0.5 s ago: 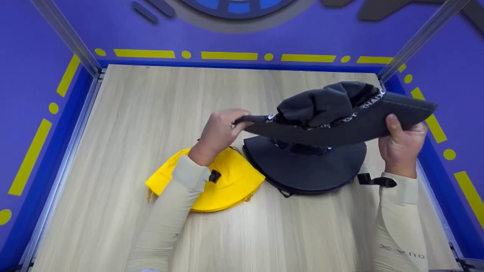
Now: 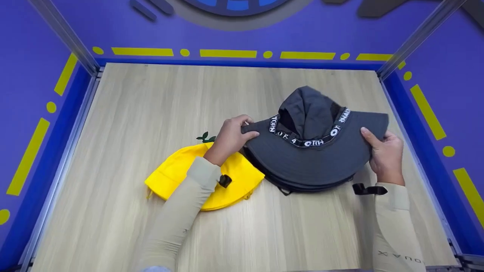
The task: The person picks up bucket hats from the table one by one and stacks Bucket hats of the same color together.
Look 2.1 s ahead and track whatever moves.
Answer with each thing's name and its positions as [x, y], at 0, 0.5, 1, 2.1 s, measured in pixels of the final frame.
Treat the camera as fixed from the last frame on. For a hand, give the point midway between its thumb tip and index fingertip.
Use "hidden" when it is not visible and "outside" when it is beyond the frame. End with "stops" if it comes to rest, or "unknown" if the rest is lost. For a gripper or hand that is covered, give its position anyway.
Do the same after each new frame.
dark gray bucket hat with lettered band: [313, 136] [306, 146] stops
right hand: [366, 130] [358, 142] [356, 146] unknown

